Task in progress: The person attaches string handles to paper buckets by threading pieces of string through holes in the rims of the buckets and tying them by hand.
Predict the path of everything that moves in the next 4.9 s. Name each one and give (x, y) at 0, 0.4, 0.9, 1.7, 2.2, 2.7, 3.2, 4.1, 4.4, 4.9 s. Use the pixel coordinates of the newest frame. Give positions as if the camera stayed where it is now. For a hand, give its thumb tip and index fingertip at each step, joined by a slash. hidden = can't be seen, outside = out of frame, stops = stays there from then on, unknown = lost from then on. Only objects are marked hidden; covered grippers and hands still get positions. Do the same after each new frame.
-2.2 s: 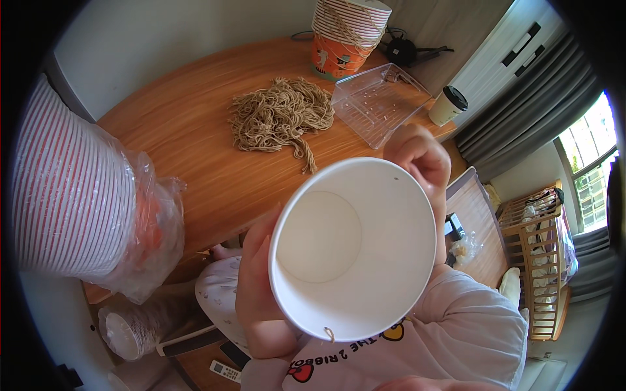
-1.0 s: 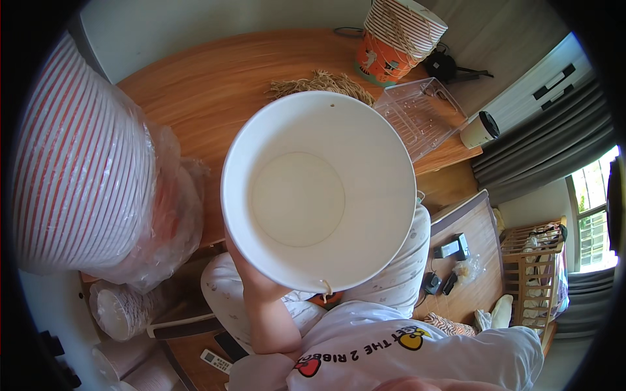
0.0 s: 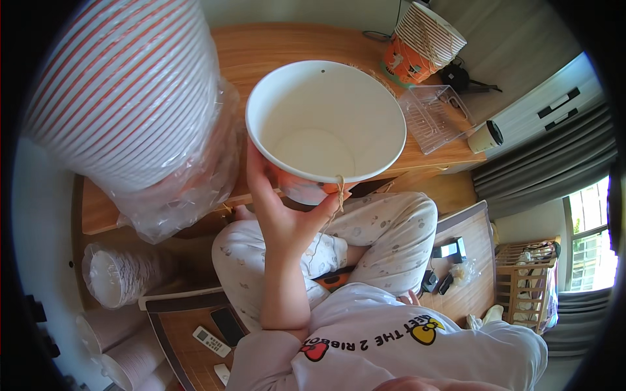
orange paper bucket with white interior: (324, 132) (335, 134) (328, 128) (360, 174) (362, 179) (345, 128) (334, 115) stops
piece of tan twine: (339, 197) (341, 198) (356, 195) (417, 213) (417, 179) (364, 146) (384, 150) (389, 146) stops
left hand: (342, 190)/(255, 135) (346, 192)/(269, 135) (347, 188)/(260, 138) (343, 238)/(294, 153) (285, 195)/(234, 147) (391, 242)/(387, 216) (345, 200)/(357, 172) (364, 212)/(371, 216) (366, 214)/(368, 206) (355, 209)/(360, 201)
right hand: (381, 303)/(379, 295) (371, 305)/(368, 295) (313, 255)/(311, 230) (504, 126)/(493, 113) (468, 161)/(455, 164) (398, 175)/(388, 170) (420, 180)/(409, 174) (378, 216)/(390, 190) (374, 207)/(385, 188) (373, 203)/(391, 188)

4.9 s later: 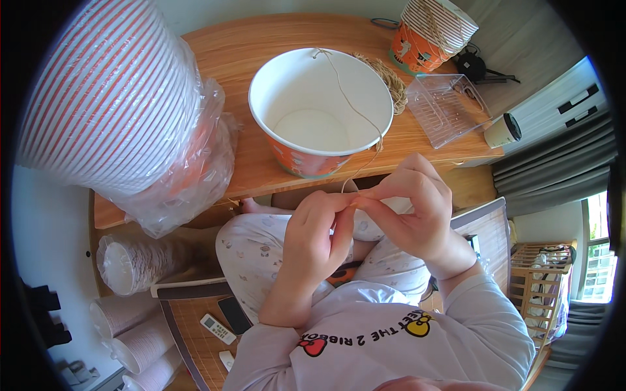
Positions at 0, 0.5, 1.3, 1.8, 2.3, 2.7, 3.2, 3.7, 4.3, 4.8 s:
piece of tan twine: (380, 143) (381, 142) (387, 123) (296, 159) (380, 133) (392, 129) (336, 180) (310, 186) (353, 162) (387, 107)
left hand: (347, 209)/(350, 201) (360, 203)/(364, 194) (307, 204)/(316, 210) (200, 239)/(205, 238) (458, 260)/(450, 277) (350, 195)/(356, 185) (307, 201)/(307, 200) (285, 214)/(280, 213) (262, 217)/(263, 214) (300, 179)/(302, 182)
right hand: (364, 204)/(380, 190) (378, 196)/(387, 181) (417, 176)/(421, 141) (416, 169)/(420, 154) (365, 164)/(370, 139) (416, 156)/(421, 146) (298, 315)/(280, 304) (316, 302)/(303, 288) (326, 305)/(316, 293) (329, 305)/(320, 295)

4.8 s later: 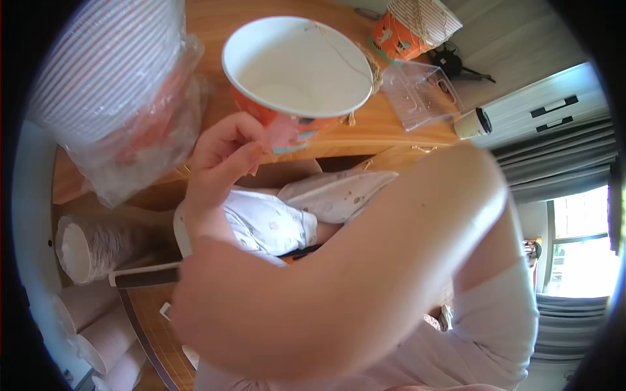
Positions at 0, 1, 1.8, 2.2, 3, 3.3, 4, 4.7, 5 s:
piece of tan twine: (358, 74) (354, 95) (363, 95) (362, 89) (359, 88) (359, 87) (361, 92) stops
left hand: (256, 145)/(259, 148) (253, 177)/(251, 174) (260, 156)/(252, 154) (268, 159)/(260, 160) (278, 181)/(272, 181) (286, 185)/(282, 186) (292, 184)/(289, 181) (270, 160)/(259, 161) (269, 154)/(258, 155)
right hand: (284, 289)/(273, 276) (517, 298)/(484, 382) (246, 331)/(221, 317) (328, 225)/(319, 217) (290, 190)/(294, 169) (296, 179)/(303, 168) (298, 171)/(304, 178) (345, 169)/(345, 179) (338, 167)/(345, 158)

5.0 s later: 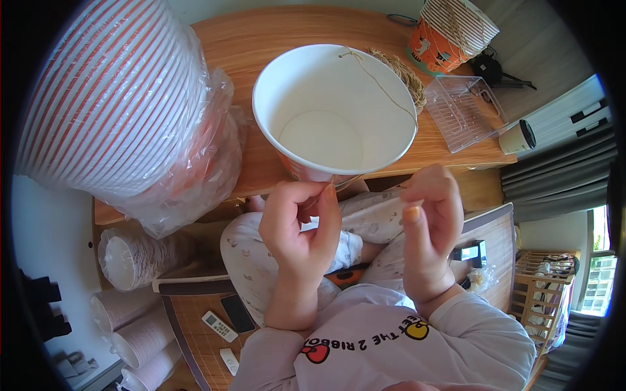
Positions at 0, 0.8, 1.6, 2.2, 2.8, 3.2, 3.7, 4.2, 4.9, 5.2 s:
piece of tan twine: (417, 128) (416, 126) (417, 124) (415, 124) (416, 124) (416, 125) (417, 125) (408, 113) (408, 113) (415, 129)
left hand: (327, 189)/(317, 192) (321, 182)/(313, 187) (330, 209)/(321, 207) (343, 215)/(328, 209) (344, 211)/(337, 209) (326, 190)/(316, 195) (332, 183)/(320, 188) (338, 180)/(326, 185) (335, 206)/(328, 194) (334, 199)/(345, 194)
right hand: (397, 208)/(403, 198) (387, 190)/(384, 166) (354, 206)/(352, 197) (356, 211)/(362, 203) (356, 212)/(358, 203) (367, 211)/(385, 193) (377, 197)/(384, 181) (372, 187)/(347, 168) (379, 203)/(364, 176) (343, 232)/(343, 217)

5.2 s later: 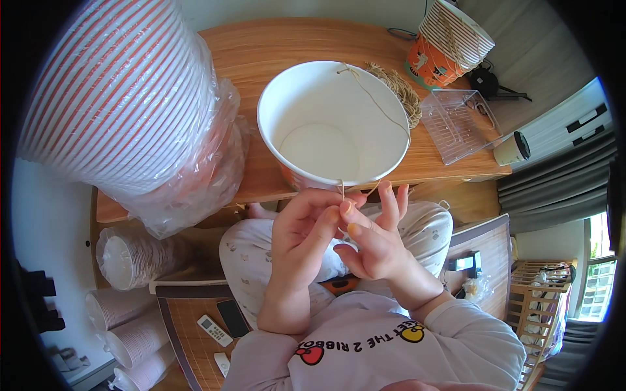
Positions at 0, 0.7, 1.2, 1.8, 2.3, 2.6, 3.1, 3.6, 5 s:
piece of tan twine: (408, 142) (410, 146) (398, 165) (394, 167) (399, 166) (395, 166) (391, 171) (390, 173) (383, 167)
left hand: (331, 206)/(341, 202) (332, 209)/(330, 201) (330, 213)/(328, 203) (332, 213)/(328, 202) (342, 225)/(340, 202) (331, 222)/(332, 204) (320, 208)/(310, 200) (317, 207)/(305, 204) (318, 212)/(312, 210)
right hand: (339, 239)/(339, 224) (360, 222)/(367, 210) (350, 232)/(354, 217) (342, 220)/(376, 224) (338, 226)/(351, 217) (332, 224)/(341, 210) (325, 213)/(329, 204) (332, 221)/(351, 222) (328, 219)/(331, 213)

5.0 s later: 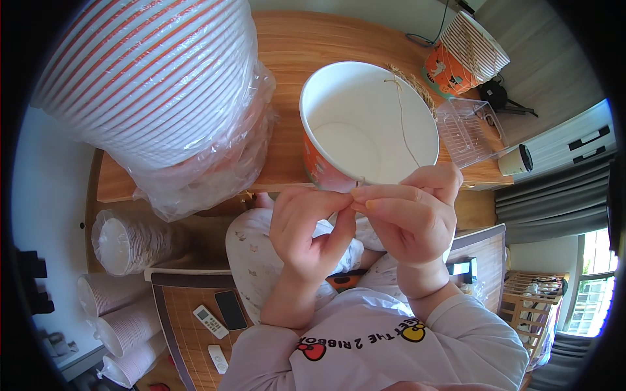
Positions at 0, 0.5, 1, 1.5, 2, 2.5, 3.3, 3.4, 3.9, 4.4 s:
piece of tan twine: (416, 163) (418, 171) (412, 161) (414, 166) (415, 168) (415, 168) (415, 168) (416, 168) (417, 172) (428, 169)
right hand: (359, 209)/(371, 201) (357, 215)/(377, 217) (357, 201)/(377, 204) (360, 206)/(392, 205) (361, 205)/(394, 215) (367, 195)/(410, 222) (364, 202)/(399, 214) (365, 202)/(400, 216) (374, 204)/(410, 209) (373, 208)/(414, 211)

